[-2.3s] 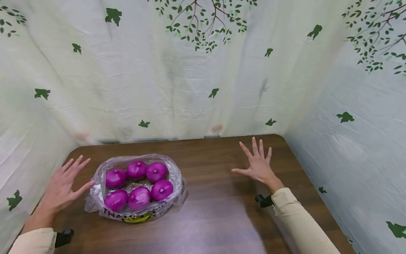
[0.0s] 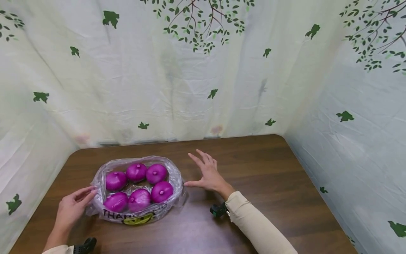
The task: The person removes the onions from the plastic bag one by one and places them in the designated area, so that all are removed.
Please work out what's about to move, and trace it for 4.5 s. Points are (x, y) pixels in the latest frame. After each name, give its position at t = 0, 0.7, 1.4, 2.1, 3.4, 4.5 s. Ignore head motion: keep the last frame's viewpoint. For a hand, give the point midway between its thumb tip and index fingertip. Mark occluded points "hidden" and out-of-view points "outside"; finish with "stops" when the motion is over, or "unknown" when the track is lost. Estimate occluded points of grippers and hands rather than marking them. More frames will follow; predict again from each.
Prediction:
right hand: (181, 169) (173, 171) (165, 176) (158, 180) (152, 189) (153, 194)

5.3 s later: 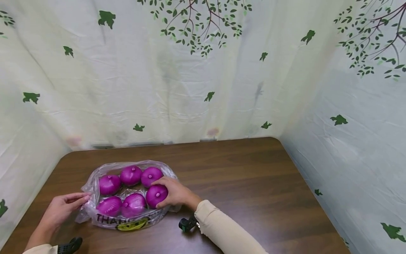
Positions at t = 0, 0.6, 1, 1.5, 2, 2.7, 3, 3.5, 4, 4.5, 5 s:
purple onion: (157, 196) (163, 185) (169, 180) (173, 178) (178, 176) (189, 171) (193, 169) (196, 166) (199, 166) (202, 166) (203, 164)
right hand: (149, 195) (154, 185) (160, 179) (164, 177) (171, 175) (182, 170) (185, 168) (189, 165) (192, 164) stops

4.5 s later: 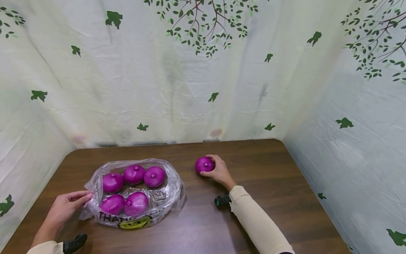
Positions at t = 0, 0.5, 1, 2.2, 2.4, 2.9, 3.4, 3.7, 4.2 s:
right hand: (197, 164) (198, 163) (197, 163) (184, 159) (180, 161) (168, 169) (157, 175) (150, 181) (140, 190)

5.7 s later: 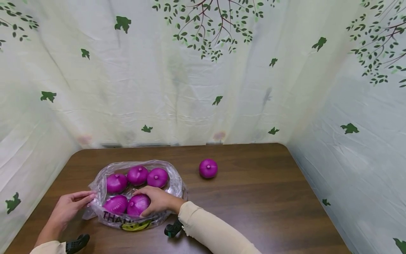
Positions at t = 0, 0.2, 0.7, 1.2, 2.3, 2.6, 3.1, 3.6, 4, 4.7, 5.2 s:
purple onion: (139, 205) (139, 205) (141, 200) (146, 192) (170, 175) (176, 172) (186, 168) (193, 165) (201, 163) (214, 160) (224, 160)
right hand: (131, 205) (132, 206) (133, 199) (138, 191) (162, 174) (169, 170) (179, 167) (187, 164) (195, 162) (209, 160) (219, 159)

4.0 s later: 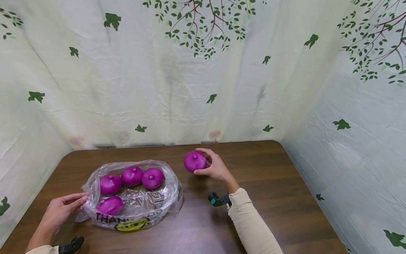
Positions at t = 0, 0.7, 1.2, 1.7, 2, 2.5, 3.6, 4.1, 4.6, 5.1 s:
purple onion: (195, 162) (209, 159) (219, 158) (224, 161) (225, 163) (224, 165) (222, 166) stops
right hand: (189, 161) (204, 159) (214, 158) (219, 160) (219, 162) (218, 165) (217, 165) (218, 162) (209, 156) (189, 160)

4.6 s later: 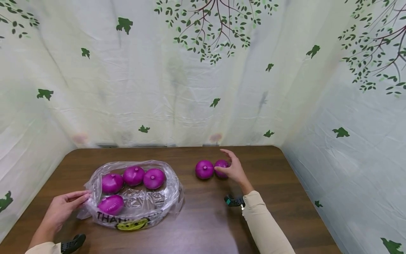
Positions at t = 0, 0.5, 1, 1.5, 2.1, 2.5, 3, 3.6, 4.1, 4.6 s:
right hand: (211, 159) (191, 161) (168, 168) (148, 175) (127, 184) (120, 189) (116, 196) (108, 202) (105, 204) (109, 203)

